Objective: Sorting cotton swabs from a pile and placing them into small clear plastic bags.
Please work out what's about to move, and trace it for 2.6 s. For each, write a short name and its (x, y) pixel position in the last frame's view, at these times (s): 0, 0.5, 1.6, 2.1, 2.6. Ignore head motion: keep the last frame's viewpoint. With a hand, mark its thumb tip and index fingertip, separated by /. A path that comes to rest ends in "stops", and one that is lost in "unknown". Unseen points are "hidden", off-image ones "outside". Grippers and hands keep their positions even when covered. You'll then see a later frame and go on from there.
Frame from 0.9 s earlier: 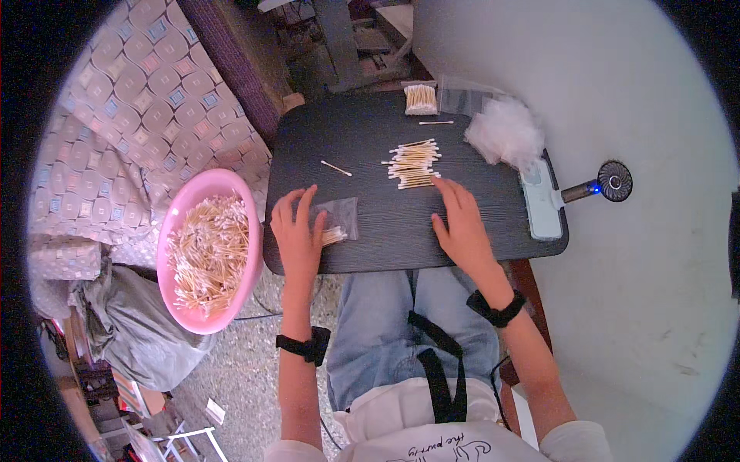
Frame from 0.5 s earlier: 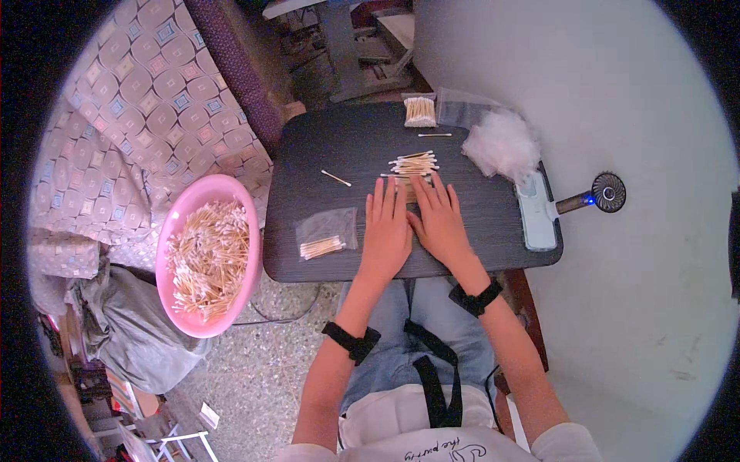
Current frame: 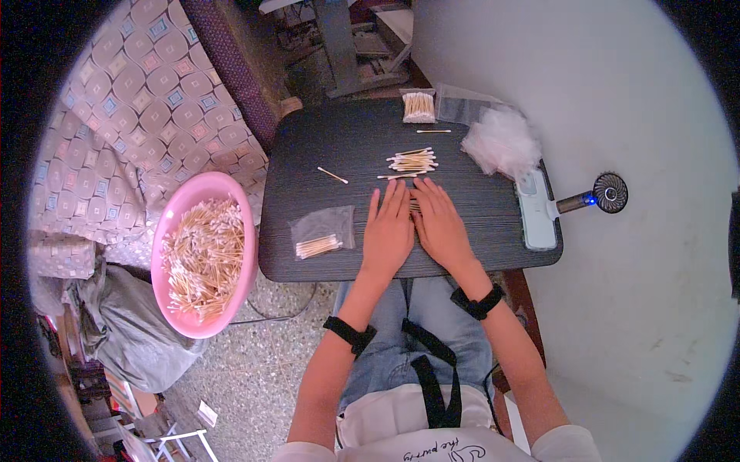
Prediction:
small bunch of cotton swabs: (413, 206) (419, 235) (411, 283) (415, 296) (419, 312)
left hand: (406, 218)/(405, 189) (407, 248)/(412, 225) (411, 266)/(423, 249) (418, 284)/(419, 287) (413, 277)/(401, 290)
right hand: (414, 213)/(414, 189) (429, 244)/(424, 225) (415, 293)/(414, 286) (407, 313)/(408, 318) (420, 268)/(403, 305)

